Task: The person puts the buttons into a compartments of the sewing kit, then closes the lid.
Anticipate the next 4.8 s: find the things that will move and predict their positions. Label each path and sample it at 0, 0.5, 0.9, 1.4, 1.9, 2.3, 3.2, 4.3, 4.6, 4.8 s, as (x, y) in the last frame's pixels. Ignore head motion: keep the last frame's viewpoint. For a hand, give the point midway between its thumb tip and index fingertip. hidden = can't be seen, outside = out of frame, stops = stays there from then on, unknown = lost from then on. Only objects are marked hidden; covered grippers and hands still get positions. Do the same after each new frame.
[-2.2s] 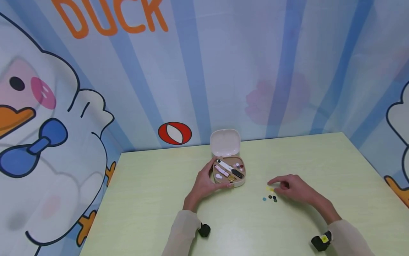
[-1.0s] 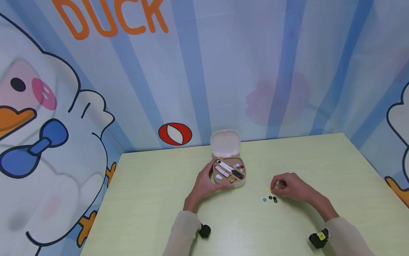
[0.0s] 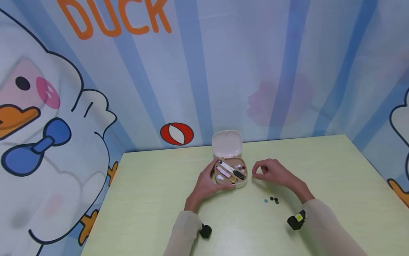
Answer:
yellow button: (253, 176) (245, 171) (244, 165) stops
yellow button: (269, 191) (269, 191) (269, 191) (269, 191) (269, 191) (269, 191) (269, 190) (265, 185) (260, 180) (257, 178)
right hand: (249, 172) (241, 165) (240, 161) (239, 161) (243, 161) (253, 174) (263, 185) (260, 180) (255, 177) (252, 174)

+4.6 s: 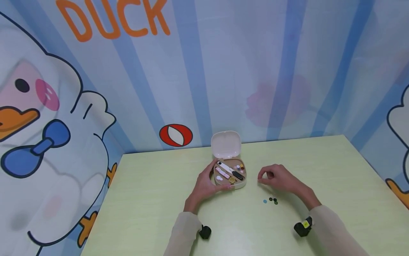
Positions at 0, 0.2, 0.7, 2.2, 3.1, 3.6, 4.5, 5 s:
yellow button: (259, 181) (256, 178) (248, 170) (239, 162) stops
yellow button: (272, 195) (272, 195) (272, 195) (272, 195) (272, 195) (272, 195) (272, 191) (265, 185)
right hand: (254, 177) (251, 175) (245, 167) (236, 159) (255, 172) (263, 188) (267, 186) (260, 181)

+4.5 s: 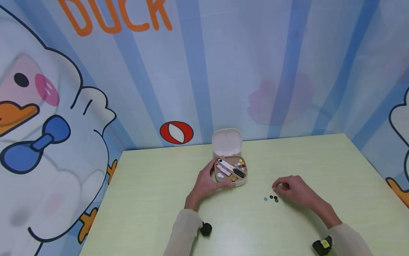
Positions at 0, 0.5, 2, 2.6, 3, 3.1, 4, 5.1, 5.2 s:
yellow button: (273, 189) (266, 183) (235, 160) (233, 160) stops
right hand: (268, 185) (261, 179) (232, 157) (230, 158) (235, 155) (238, 155) (263, 175) (269, 192) (269, 193)

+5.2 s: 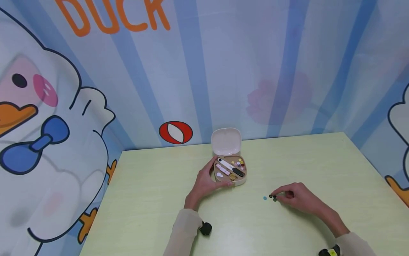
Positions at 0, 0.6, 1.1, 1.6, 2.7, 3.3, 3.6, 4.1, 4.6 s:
dark navy button: (275, 196) (276, 197) (270, 184) (255, 172) (237, 161) stops
right hand: (268, 192) (269, 192) (265, 181) (250, 169) (234, 158) (236, 156) (245, 160) (259, 181) (267, 194)

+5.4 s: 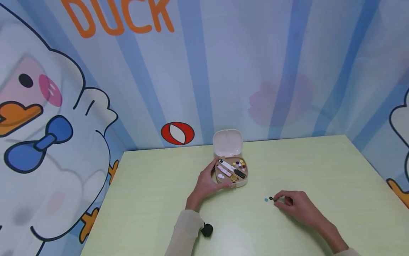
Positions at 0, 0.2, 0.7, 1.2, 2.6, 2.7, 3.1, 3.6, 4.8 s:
dark green button: (275, 201) (275, 201) (274, 196) (260, 175) (242, 165) stops
right hand: (268, 197) (268, 197) (268, 190) (255, 171) (245, 157) (247, 158) (256, 168) (262, 187) (264, 192)

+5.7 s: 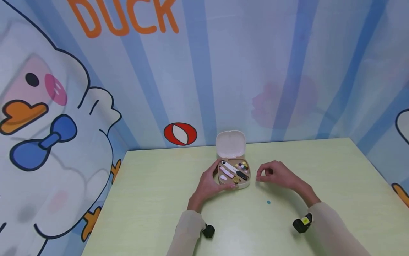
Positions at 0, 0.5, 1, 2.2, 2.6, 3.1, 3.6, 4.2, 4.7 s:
black button: (257, 178) (246, 170) (242, 168) stops
light blue button: (268, 202) (268, 202) (268, 202) (268, 202) (268, 202) (268, 202) (269, 203) (268, 199) (260, 186)
right hand: (253, 175) (241, 166) (239, 165) (257, 174) (262, 189) (263, 197) (263, 199) (263, 193) (256, 181)

